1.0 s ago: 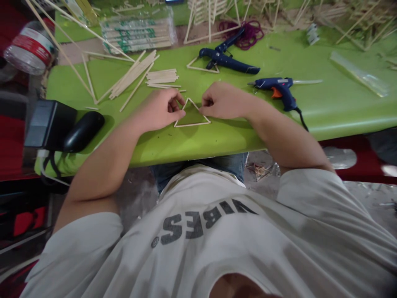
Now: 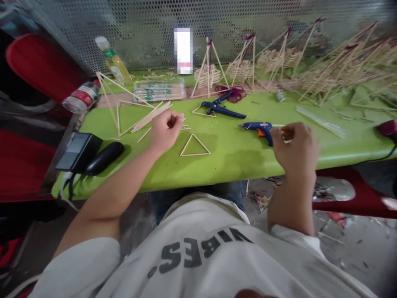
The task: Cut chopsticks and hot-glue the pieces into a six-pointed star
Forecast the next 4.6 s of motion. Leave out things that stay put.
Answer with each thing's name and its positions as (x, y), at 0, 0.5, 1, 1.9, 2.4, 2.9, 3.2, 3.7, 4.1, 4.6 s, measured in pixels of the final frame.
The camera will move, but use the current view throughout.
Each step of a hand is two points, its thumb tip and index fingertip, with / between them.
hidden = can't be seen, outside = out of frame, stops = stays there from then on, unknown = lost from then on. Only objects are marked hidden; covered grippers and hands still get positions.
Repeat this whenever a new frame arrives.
blue hot glue gun: (261, 127) (261, 126) (263, 78) (224, 123) (221, 123) stops
left hand: (183, 119)/(182, 122) (186, 137)/(188, 138) (190, 142)/(189, 144) stops
right hand: (275, 133)/(281, 133) (259, 137)/(268, 138) (238, 92)/(249, 92) (213, 134)/(215, 136) (211, 132)/(215, 137) (210, 134)/(218, 136) (212, 134)/(216, 134) (212, 135)/(220, 135) stops

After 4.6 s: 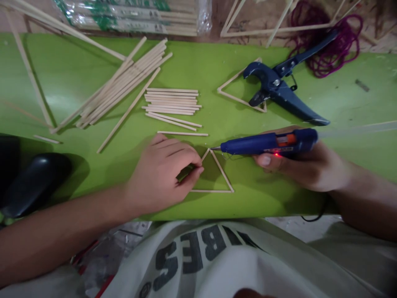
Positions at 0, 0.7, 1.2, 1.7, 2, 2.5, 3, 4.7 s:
blue hot glue gun: (276, 143) (276, 143) (276, 143) (276, 142) (279, 142) (278, 141) (277, 141) (374, 86)
left hand: (196, 163)/(197, 169) (197, 163)/(198, 169) (196, 162)/(197, 169) (196, 161)/(197, 168) (196, 162)/(197, 168) (209, 179)/(215, 163) (207, 177)/(215, 162) (206, 173)/(215, 161)
right hand: (248, 170)/(263, 166) (248, 170)/(264, 165) (249, 170)/(264, 165) (252, 166)/(262, 165) (255, 167)/(260, 164) (252, 167)/(261, 164) (254, 167)/(261, 165) (391, 107)/(309, 128)

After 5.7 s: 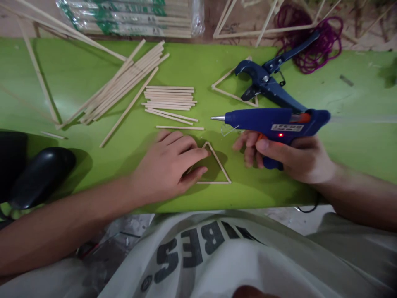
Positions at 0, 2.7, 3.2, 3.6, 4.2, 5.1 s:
blue hot glue gun: (279, 127) hidden (229, 173) (225, 170) stops
left hand: (201, 161)/(204, 157) (191, 147)/(178, 144) (197, 140)/(179, 138) (193, 143)/(182, 136) (194, 146)/(184, 137) (205, 161)/(190, 136)

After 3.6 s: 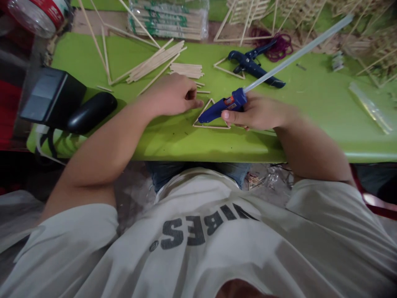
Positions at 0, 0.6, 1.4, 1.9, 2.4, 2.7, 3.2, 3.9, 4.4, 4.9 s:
blue hot glue gun: (226, 105) (225, 105) (225, 105) (225, 106) (225, 105) (225, 105) (226, 105) (233, 101) (251, 89) (232, 103)
left hand: (201, 105)/(192, 104) (202, 106)/(193, 105) (210, 109)/(198, 104) (204, 125)/(202, 106) (210, 121)/(202, 106) (206, 110)/(197, 105) (201, 107)/(192, 105) (205, 107)/(192, 107) (197, 104)/(188, 104) (199, 103)/(189, 103)
right hand: (212, 119)/(226, 121) (211, 117)/(228, 122) (209, 118)/(229, 120) (209, 119)/(231, 121) (209, 120)/(231, 120) (208, 120)/(231, 120) (210, 117)/(232, 121) (227, 107)/(228, 120) (248, 94)/(232, 113) (221, 114)/(220, 118)

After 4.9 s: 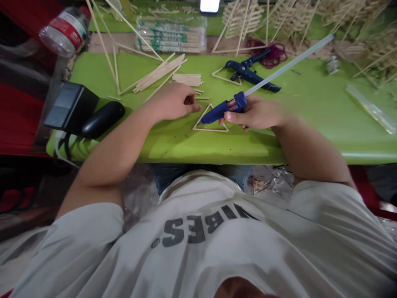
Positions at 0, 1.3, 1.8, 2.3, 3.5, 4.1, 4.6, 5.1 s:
blue hot glue gun: (228, 108) (311, 96) (305, 98) (299, 99) stops
left hand: (199, 109)/(190, 109) (201, 101)/(194, 107) (202, 104)/(195, 109) (200, 92)/(192, 103) (199, 95)/(195, 103) (196, 99)/(199, 100) (193, 90)/(192, 97) (197, 98)/(195, 103)
right hand: (218, 118)/(219, 122) (305, 93)/(311, 102) unknown

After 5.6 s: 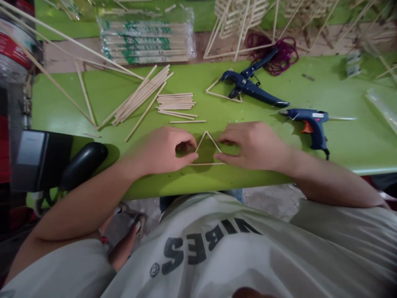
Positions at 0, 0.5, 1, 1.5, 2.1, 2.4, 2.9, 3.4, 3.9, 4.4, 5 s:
small chopstick triangle: (207, 153) (208, 154) (208, 153) (207, 151) (207, 151) (207, 152) (205, 149) (207, 145) stops
left hand: (195, 159)/(191, 154) (193, 174)/(187, 163) (196, 172)/(190, 160) (200, 162)/(198, 144) (198, 159)/(198, 142) (196, 154)/(198, 140) (191, 137)/(191, 134) (193, 133)/(192, 137) (204, 140)/(197, 138) (201, 140)/(196, 134) (203, 140)/(200, 135)
right hand: (215, 154)/(220, 149) (216, 162)/(222, 153) (215, 162)/(220, 152) (215, 158)/(215, 149) (213, 160)/(214, 148) (213, 159)/(214, 147) (219, 142)/(221, 148) (221, 136)/(221, 141) (220, 135)/(219, 140) (225, 133)/(227, 141) (218, 142)/(224, 149)

